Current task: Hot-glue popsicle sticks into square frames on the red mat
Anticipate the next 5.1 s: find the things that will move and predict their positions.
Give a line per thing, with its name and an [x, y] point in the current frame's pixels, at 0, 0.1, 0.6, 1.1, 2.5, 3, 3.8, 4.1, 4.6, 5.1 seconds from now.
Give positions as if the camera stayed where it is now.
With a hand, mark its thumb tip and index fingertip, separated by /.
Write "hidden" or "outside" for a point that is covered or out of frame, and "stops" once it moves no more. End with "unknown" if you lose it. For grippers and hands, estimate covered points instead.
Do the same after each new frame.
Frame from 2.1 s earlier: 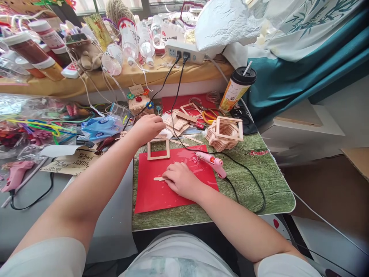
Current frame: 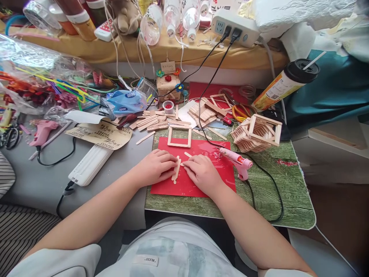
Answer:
pink hot glue gun: [238, 161] [238, 161] [238, 161] [238, 161] [238, 161] [238, 161] [235, 159] [242, 162] [203, 158] [201, 153]
wooden popsicle stick: [175, 168] [176, 169] [172, 166] [170, 165] [168, 165] [169, 164] [176, 164] [178, 162] stops
notched wooden popsicle stick: [177, 172] [178, 171] [179, 171] [201, 172] stops
wooden popsicle stick: hidden hidden hidden [200, 169] [195, 168] [185, 157] [193, 160] stops
left hand: [173, 172]/[176, 168] [175, 172]/[177, 169] [170, 167]/[173, 166] [169, 167]/[172, 164] [166, 172]/[171, 170] [166, 173]/[173, 168] [172, 174]/[180, 170] [171, 181]/[178, 175] [171, 183]/[178, 176] [167, 185]/[179, 178]
right hand: [185, 167]/[182, 167] [185, 168]/[180, 167] [182, 174]/[177, 173] [204, 172]/[198, 167] [200, 170]/[196, 173] [189, 162]/[185, 160] [229, 167]/[233, 161] [228, 166]/[229, 159] [197, 162]/[197, 161] [193, 158]/[195, 156]

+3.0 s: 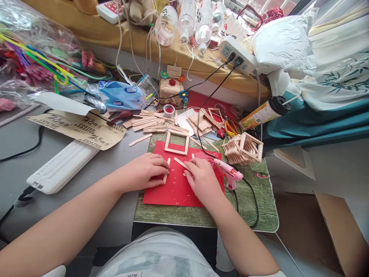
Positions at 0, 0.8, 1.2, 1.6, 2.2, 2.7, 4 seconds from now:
pink hot glue gun: [229, 172] [228, 170] [234, 173] [202, 168] [200, 162] [197, 167] [195, 169]
wooden popsicle stick: [167, 171] [175, 172] stops
wooden popsicle stick: [182, 164] [189, 169] stops
left hand: [164, 181]/[170, 175] [170, 182]/[178, 178] [166, 189]/[173, 183] [166, 191]/[173, 184] [161, 193]/[173, 185] [167, 195]/[176, 185] [168, 198]/[178, 187]
right hand: [187, 170]/[182, 167] [223, 177]/[225, 172] [224, 177]/[222, 169] [197, 172]/[196, 170] [194, 166]/[193, 165] [192, 170]/[194, 173] [190, 173]/[196, 176]

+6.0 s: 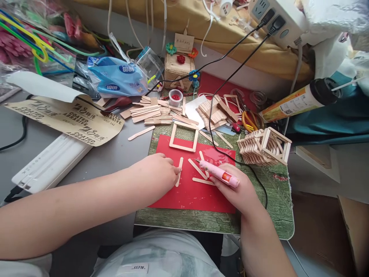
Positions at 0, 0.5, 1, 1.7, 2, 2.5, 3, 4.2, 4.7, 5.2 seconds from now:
pink hot glue gun: [220, 175] [210, 197] [205, 199] [206, 200] [206, 200] [206, 196] [205, 198] [244, 169] stops
wooden popsicle stick: [197, 168] [197, 168] [197, 168] [197, 168] [197, 168] [197, 168] [197, 168] [197, 168] [195, 166] [195, 159]
right hand: [213, 176]/[212, 177] [205, 204]/[203, 200] [201, 203]/[206, 204] [203, 202]/[210, 204] [204, 202]/[211, 205] [202, 199]/[210, 203] [203, 198]/[210, 202] [212, 179]/[208, 175] [196, 166]/[193, 167] [198, 162]/[190, 159]

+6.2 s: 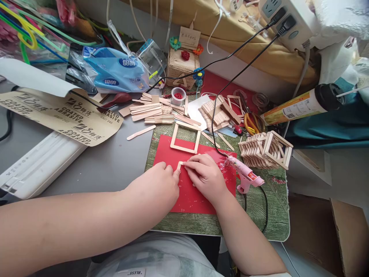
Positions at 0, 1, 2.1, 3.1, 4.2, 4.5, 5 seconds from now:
notched wooden popsicle stick: [203, 185] [203, 185] [203, 185] [203, 185] [203, 185] [205, 184] [187, 190]
left hand: [159, 203]/[170, 190] [159, 204]/[171, 190] [160, 200]/[170, 188] [154, 203]/[175, 183] [152, 201]/[174, 184] [154, 198]/[173, 184] [156, 194]/[171, 185]
right hand: [189, 167]/[182, 166] [188, 167]/[181, 165] [186, 168]/[179, 165] [208, 184]/[202, 179] [207, 188]/[203, 179] [206, 186]/[202, 184] [189, 196]/[180, 190]

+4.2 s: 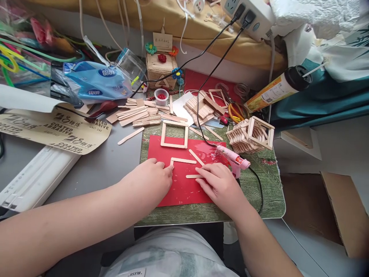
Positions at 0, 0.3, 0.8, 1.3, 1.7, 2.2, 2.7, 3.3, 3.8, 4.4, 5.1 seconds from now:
notched wooden popsicle stick: [197, 176] [197, 175] [181, 183] [181, 185] [181, 185] [181, 185] [182, 184] [182, 185] [181, 185] [181, 185] [185, 184]
left hand: [149, 198]/[169, 180] [151, 195]/[168, 180] [153, 191]/[167, 181] [159, 182]/[163, 180] [158, 182]/[162, 182] [160, 182]/[162, 182] [160, 183]/[162, 183] [162, 181]/[162, 182] [156, 182]/[162, 181] [163, 180]/[162, 182] [153, 189]/[161, 182]
right hand: [199, 178]/[195, 171] [198, 176]/[195, 176] [184, 189]/[174, 184] [183, 190]/[173, 185] [182, 189]/[176, 185] [180, 189]/[176, 188] [180, 189]/[176, 188] [181, 189]/[175, 187] [180, 189]/[176, 186] [181, 188]/[177, 187] [187, 165]/[183, 161]

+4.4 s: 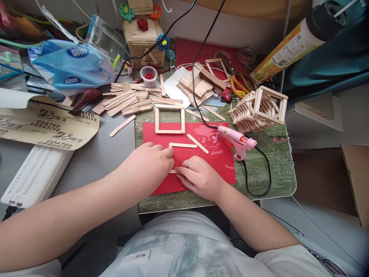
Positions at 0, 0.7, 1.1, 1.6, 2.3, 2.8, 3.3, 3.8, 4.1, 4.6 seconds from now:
notched wooden popsicle stick: [180, 172] [184, 171] [184, 171] [184, 171] [184, 171] [184, 171] [191, 173] [196, 171] stops
wooden popsicle stick: [198, 144] [197, 145] [197, 145] [198, 149] [195, 156] [194, 157] [195, 158] stops
wooden popsicle stick: [183, 145] [183, 145] [183, 145] [183, 145] [183, 145] [184, 144] [189, 143] [195, 143] stops
left hand: [161, 168]/[160, 171] [151, 179]/[160, 171] [152, 180]/[160, 173] [150, 180]/[160, 173] [154, 172]/[161, 171] [167, 162]/[170, 162] [195, 167]/[198, 149] [195, 167]/[201, 148] [194, 166]/[196, 148] [195, 166]/[197, 149]
right hand: [180, 175]/[177, 174] [184, 151]/[179, 147] [204, 159]/[196, 152] [204, 159]/[195, 150] [205, 165]/[194, 156] [201, 165]/[192, 158] stops

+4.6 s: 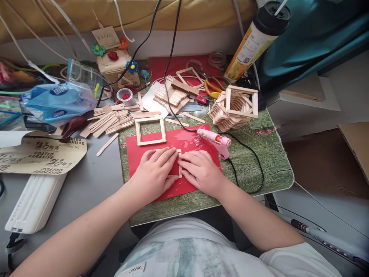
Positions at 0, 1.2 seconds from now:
pink hot glue gun: [216, 141] [226, 145]
right hand: [183, 170]/[176, 165] [215, 153]/[214, 146]

